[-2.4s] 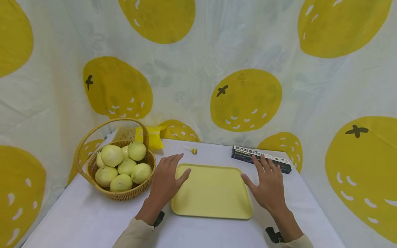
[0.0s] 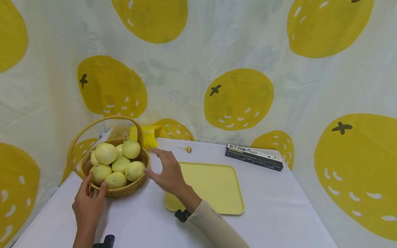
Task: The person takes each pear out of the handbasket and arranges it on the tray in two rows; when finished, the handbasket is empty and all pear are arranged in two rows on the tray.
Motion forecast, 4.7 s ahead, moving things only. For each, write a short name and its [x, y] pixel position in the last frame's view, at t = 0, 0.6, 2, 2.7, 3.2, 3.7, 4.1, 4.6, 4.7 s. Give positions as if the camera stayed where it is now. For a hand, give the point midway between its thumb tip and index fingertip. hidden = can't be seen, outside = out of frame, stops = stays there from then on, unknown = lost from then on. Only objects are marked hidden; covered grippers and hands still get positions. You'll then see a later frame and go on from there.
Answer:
pale yellow pear: [131, 149] [131, 149] [130, 148] [136, 149] [148, 146] [166, 154] [173, 161] [177, 166] [177, 166]
right hand: [150, 160] [138, 155] [131, 147] [137, 148] [151, 144] [168, 150] [176, 158] [181, 162] [182, 161]

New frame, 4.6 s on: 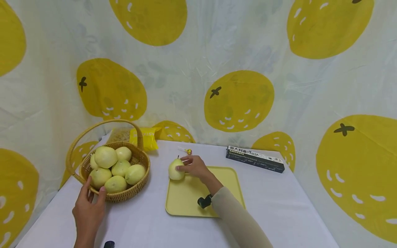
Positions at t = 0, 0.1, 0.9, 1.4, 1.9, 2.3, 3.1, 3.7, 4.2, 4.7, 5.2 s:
pale yellow pear: [135, 174] [135, 174] [135, 174] [135, 174] [135, 174] [135, 174] [135, 174] [134, 174] [134, 173] [135, 169] [148, 164]
right hand: [181, 165] [182, 164] [183, 165] [183, 164] [179, 159] [161, 158] [134, 171] [133, 174] [133, 173] [133, 169] [147, 164]

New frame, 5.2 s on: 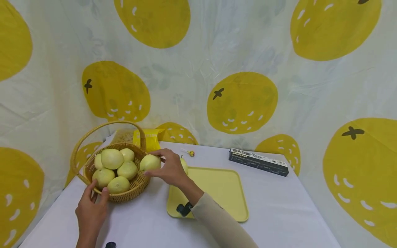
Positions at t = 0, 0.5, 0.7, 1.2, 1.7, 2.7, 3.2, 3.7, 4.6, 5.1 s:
pale yellow pear: [150, 165] [173, 162] [181, 160] [195, 168] stops
right hand: [149, 165] [175, 161] [183, 160] [196, 166] [199, 171] [202, 168] [202, 167] [192, 162] [141, 170] [124, 175]

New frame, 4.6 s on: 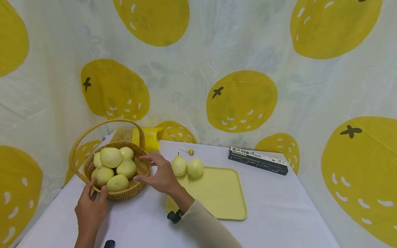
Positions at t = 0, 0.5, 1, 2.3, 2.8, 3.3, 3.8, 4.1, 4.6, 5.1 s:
pale yellow pear: [117, 183] [117, 183] [117, 183] [117, 182] [117, 173] [118, 168] [132, 164] [149, 158] [171, 153] [189, 153]
right hand: [139, 168] [122, 174] [116, 176] [118, 180] [122, 169] [125, 165] [140, 160] [157, 155] [180, 151] [198, 151]

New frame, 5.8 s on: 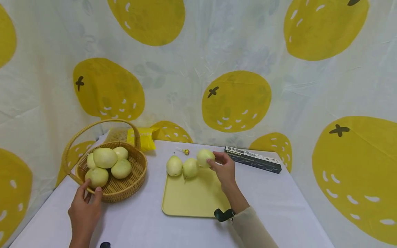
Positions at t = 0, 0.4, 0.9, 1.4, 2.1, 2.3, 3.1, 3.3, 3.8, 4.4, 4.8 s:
pale yellow pear: [205, 158] [207, 164] [208, 168] stops
right hand: [214, 157] [215, 163] [213, 167] [215, 170] [213, 170] [213, 169] [213, 158] [206, 155] [180, 152] [142, 156] [124, 160]

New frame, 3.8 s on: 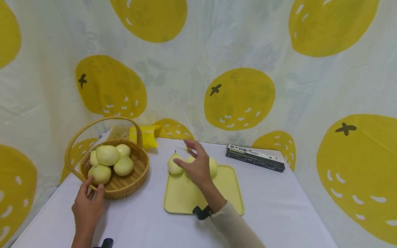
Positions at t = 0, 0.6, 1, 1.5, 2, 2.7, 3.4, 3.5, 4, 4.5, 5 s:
pale yellow pear: [107, 155] [107, 155] [107, 155] [107, 155] [107, 155] [106, 155] [109, 152] [111, 152] [123, 153] [136, 155] [152, 158]
right hand: [182, 150] [143, 154] [126, 158] [111, 158] [106, 155] [109, 154] [111, 152] [112, 152] [125, 152] [139, 155] [156, 158]

